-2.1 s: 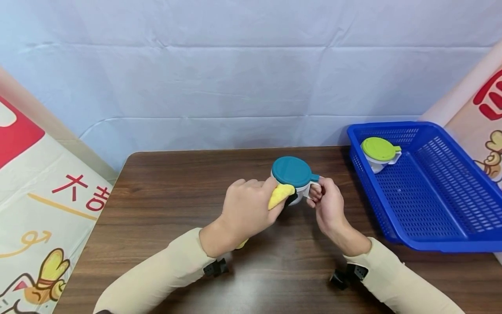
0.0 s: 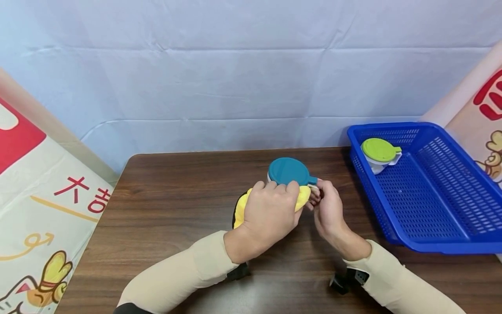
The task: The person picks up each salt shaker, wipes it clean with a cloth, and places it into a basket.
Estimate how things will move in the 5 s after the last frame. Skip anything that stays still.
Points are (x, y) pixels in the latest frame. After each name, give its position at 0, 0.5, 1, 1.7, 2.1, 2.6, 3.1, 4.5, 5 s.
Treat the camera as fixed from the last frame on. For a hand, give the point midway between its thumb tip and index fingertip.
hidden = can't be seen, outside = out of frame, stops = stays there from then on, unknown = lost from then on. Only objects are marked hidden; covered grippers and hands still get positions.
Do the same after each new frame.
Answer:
salt shaker with teal lid: (289, 174) (289, 176) (291, 179) (292, 184) (292, 185) (293, 186) (292, 188) (289, 193) (287, 196)
yellow and black cloth: (242, 208) (237, 208) (284, 201) (269, 197) (265, 195) (261, 191) (256, 187) (245, 187) (247, 191)
left hand: (298, 198) (293, 198) (284, 198) (274, 192) (270, 190) (265, 186) (262, 182) (259, 171) (263, 176)

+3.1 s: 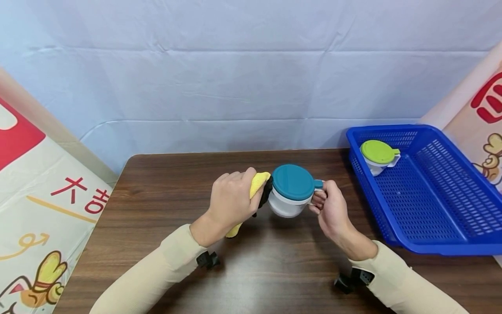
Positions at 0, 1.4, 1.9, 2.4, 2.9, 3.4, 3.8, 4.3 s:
salt shaker with teal lid: (291, 189) (289, 195) (287, 197) (287, 199) (286, 199) (286, 201) (283, 204) (283, 206)
yellow and black cloth: (256, 188) (245, 188) (247, 192) (250, 193) (251, 190) (253, 186) (253, 185) (257, 182)
left hand: (261, 183) (258, 173) (262, 177) (267, 178) (268, 175) (270, 173) (271, 173) (278, 172)
right hand: (328, 192) (327, 193) (324, 193) (324, 194) (323, 194) (322, 194) stops

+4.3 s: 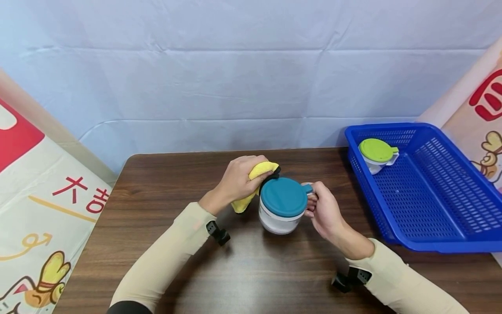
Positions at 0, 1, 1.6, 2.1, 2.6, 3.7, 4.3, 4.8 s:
yellow and black cloth: (256, 181) (268, 172) (276, 174) (277, 175) (269, 173) (243, 181) (234, 187) (235, 193)
left hand: (277, 171) (288, 172) (294, 175) (294, 177) (284, 173) (261, 173) (253, 180) (255, 189)

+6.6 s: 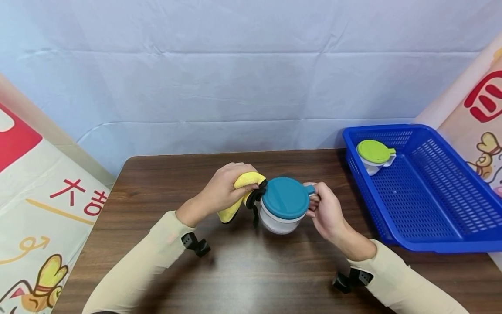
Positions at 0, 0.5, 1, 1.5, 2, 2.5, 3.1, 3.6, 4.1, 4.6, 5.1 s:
yellow and black cloth: (244, 193) (246, 190) (248, 188) (257, 182) (266, 176) (273, 174) (278, 176) (264, 176) (246, 185) (235, 191) (235, 197)
left hand: (265, 183) (267, 180) (270, 177) (278, 174) (285, 173) (292, 175) (295, 180) (283, 177) (266, 178) (255, 182) (257, 189)

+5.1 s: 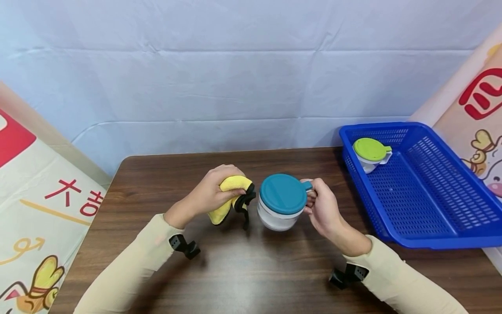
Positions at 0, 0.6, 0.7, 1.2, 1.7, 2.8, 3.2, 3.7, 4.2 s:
yellow and black cloth: (232, 196) (240, 198) (240, 198) (241, 194) (244, 188) (268, 171) (273, 171) (270, 170) (243, 182)
left hand: (254, 188) (261, 190) (262, 189) (261, 183) (266, 176) (288, 171) (291, 175) (286, 175) (264, 176)

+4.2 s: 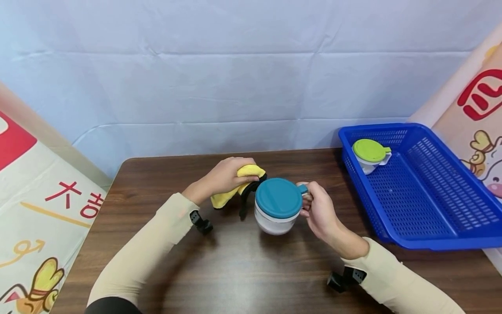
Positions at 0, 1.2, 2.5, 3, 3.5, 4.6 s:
salt shaker with teal lid: (278, 206) (280, 201) (276, 219) (276, 219) (275, 210) (273, 205)
yellow and black cloth: (242, 183) (235, 190) (232, 173) (235, 171) (235, 164) (264, 168)
left hand: (263, 177) (258, 188) (295, 200) (295, 195) (295, 187) (281, 169)

